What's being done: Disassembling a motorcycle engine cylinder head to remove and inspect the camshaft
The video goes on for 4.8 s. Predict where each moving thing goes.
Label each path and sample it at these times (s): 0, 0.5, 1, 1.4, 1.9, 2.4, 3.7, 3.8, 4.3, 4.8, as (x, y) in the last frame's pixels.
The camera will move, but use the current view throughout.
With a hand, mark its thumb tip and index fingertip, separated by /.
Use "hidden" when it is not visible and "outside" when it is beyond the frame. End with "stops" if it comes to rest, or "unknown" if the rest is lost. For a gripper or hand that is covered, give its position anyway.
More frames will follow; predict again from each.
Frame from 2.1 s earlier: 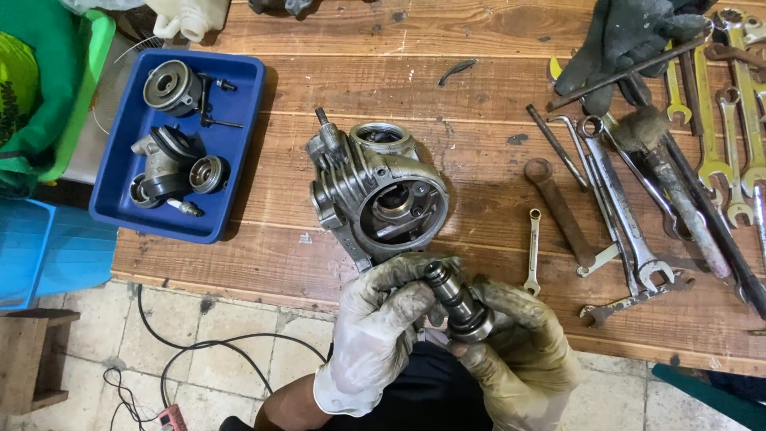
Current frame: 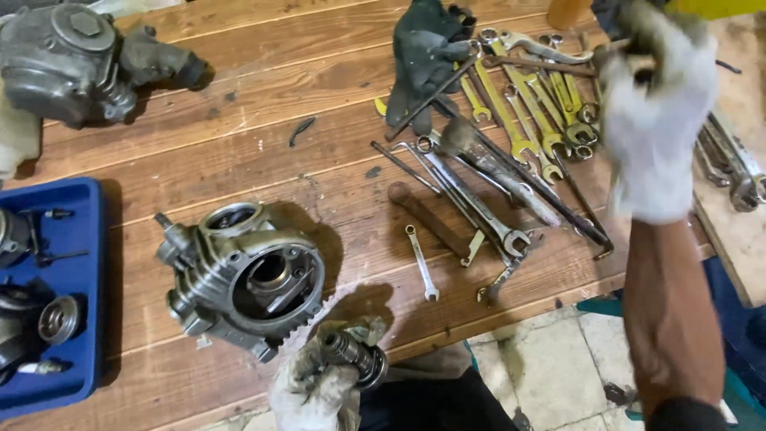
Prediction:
steel camshaft with bearing: hidden hidden (394, 330) (373, 346) (372, 329) (378, 315) (382, 314) (383, 313) (385, 333) (384, 341)
small oil bottle with yellow flip cap: (567, 11) (545, 36) (519, 65) (398, 282) (390, 282) (385, 279) (406, 277) stops

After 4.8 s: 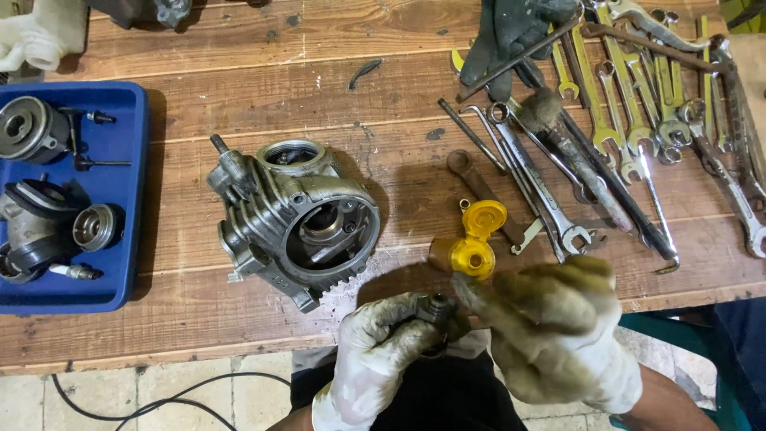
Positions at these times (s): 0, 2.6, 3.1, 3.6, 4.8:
steel camshaft with bearing: (436, 316) (439, 281) (439, 279) (439, 307) (450, 336)
left hand: (437, 330)/(443, 317) (440, 287)/(446, 276) (440, 283)/(445, 267) (448, 322)/(438, 307) (446, 352)/(442, 321)

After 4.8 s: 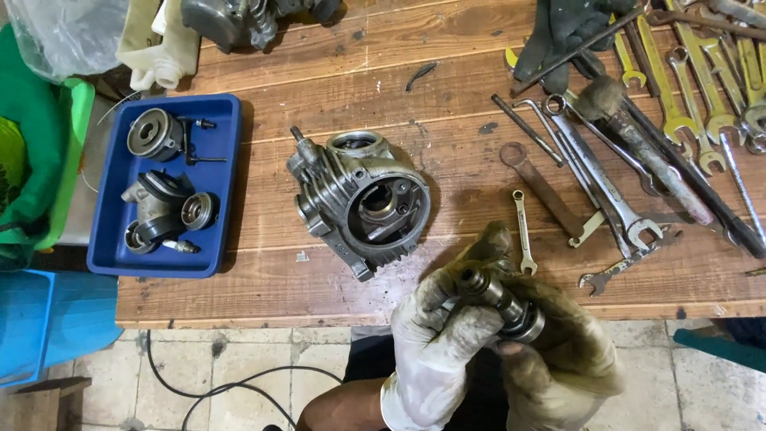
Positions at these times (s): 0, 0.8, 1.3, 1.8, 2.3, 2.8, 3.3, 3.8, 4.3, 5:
steel camshaft with bearing: (500, 304) (471, 255) (403, 220) (393, 214) (383, 209) (378, 201) (376, 201) (370, 202) hidden hidden
left hand: (496, 313)/(492, 288) (292, 297)/(259, 260) (320, 222)/(296, 165) (317, 220)/(299, 167) (320, 221)/(298, 169) (323, 221)/(303, 165) (323, 220)/(301, 165) (320, 220)/(302, 170) (318, 226)/(294, 170) (364, 216)/(300, 166)
right hand: (511, 347)/(546, 292) (473, 293)/(486, 264) (409, 247)/(424, 208) (387, 241)/(401, 186) (375, 235)/(395, 180) (382, 230)/(390, 181) (409, 224)/(387, 193) (408, 215)/(380, 194) (408, 218)/(380, 188) (414, 243)/(389, 200)

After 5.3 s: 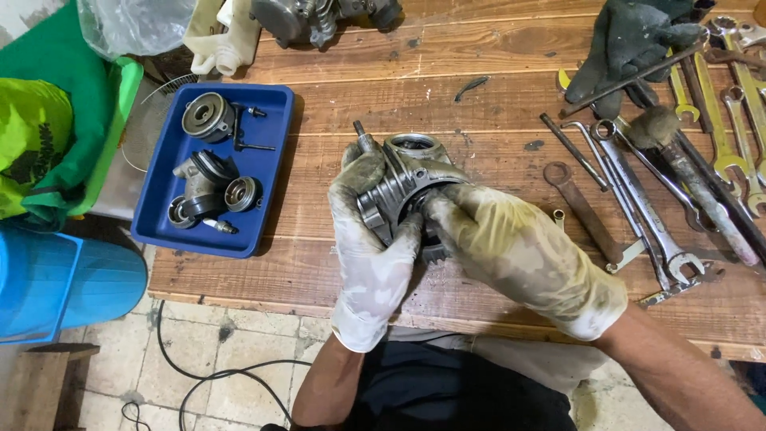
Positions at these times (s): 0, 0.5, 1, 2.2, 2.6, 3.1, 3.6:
steel camshaft with bearing: hidden (423, 208) (427, 207) (440, 209) (443, 206) (446, 207) (456, 205)
finned metal cylinder head: (409, 194) (408, 192) (410, 197) (419, 189) (429, 186) (435, 186) (448, 190)
left hand: (420, 209)/(377, 161) (421, 214)/(372, 160) (417, 213)/(371, 153) (425, 225)/(379, 179) (445, 210)/(441, 194) (446, 211)/(444, 205) (452, 208)/(451, 203)
right hand: (444, 239)/(449, 222) (435, 226)/(445, 205) (467, 242)/(462, 223) (459, 218)/(463, 202) (459, 219)/(489, 170) (460, 218)/(472, 186) (483, 236)/(515, 176)

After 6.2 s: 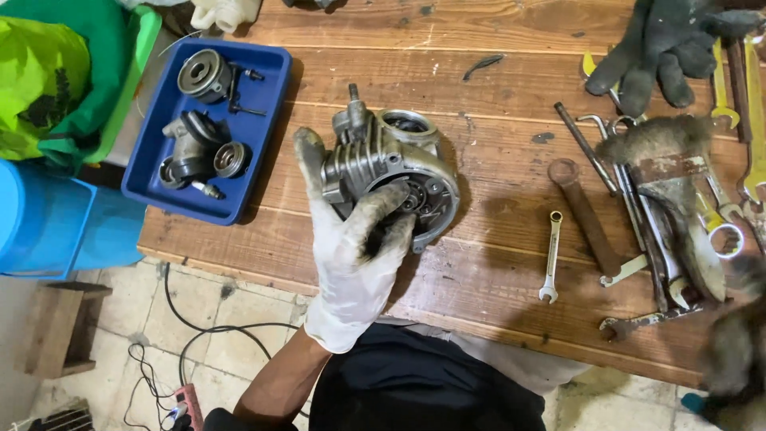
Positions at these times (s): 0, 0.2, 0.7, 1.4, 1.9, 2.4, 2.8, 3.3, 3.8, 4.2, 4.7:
finned metal cylinder head: (393, 175) (391, 176) (377, 181) (383, 180) (382, 180) (385, 180) (386, 180) (383, 178) (387, 179) stops
dark T-handle socket wrench: hidden (684, 229) (590, 297) (509, 279) (518, 277) (510, 287) (509, 298) (516, 299) (500, 294) (510, 292) (500, 293)
left hand: (408, 210)/(402, 191) (404, 209)/(400, 194) (410, 215)/(396, 201) (409, 214)/(397, 200) (407, 218)/(391, 193) (438, 215)/(398, 195) (431, 215)/(394, 191) (434, 212)/(389, 193) (429, 214)/(393, 205) (418, 212)/(398, 203) (413, 222)/(398, 205)

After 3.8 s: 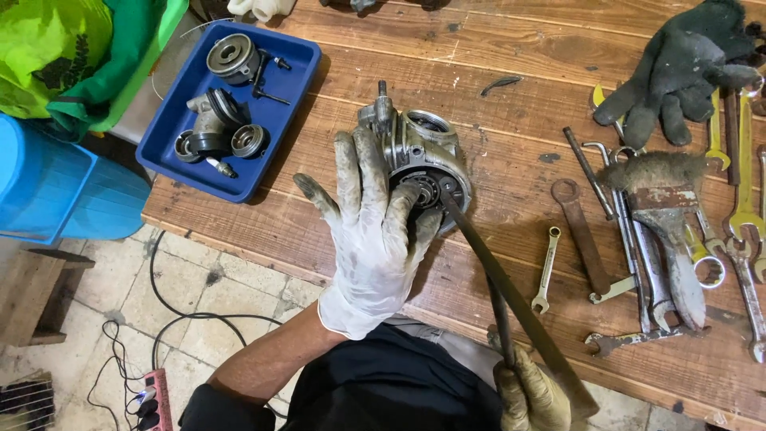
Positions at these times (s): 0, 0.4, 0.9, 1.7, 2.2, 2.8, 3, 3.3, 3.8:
dark T-handle socket wrench: (497, 297) (509, 296) (500, 295) (492, 293) (502, 294) (591, 277) (598, 195) (560, 180) (547, 191)
left hand: (446, 204)/(412, 194) (437, 200)/(418, 191) (431, 209)/(418, 193) (418, 207)/(413, 192) (422, 199)/(414, 187) (420, 204)/(409, 195) (418, 209)/(410, 190) (399, 202)/(344, 150) (393, 193)/(341, 123)
right hand: (506, 372)/(512, 349) (507, 369)/(516, 348) (505, 364)/(513, 347) (500, 368)/(507, 344) (503, 369)/(510, 343) (573, 350)/(549, 336) (615, 326)/(632, 275) (599, 299)/(610, 235) (581, 279)/(593, 239)

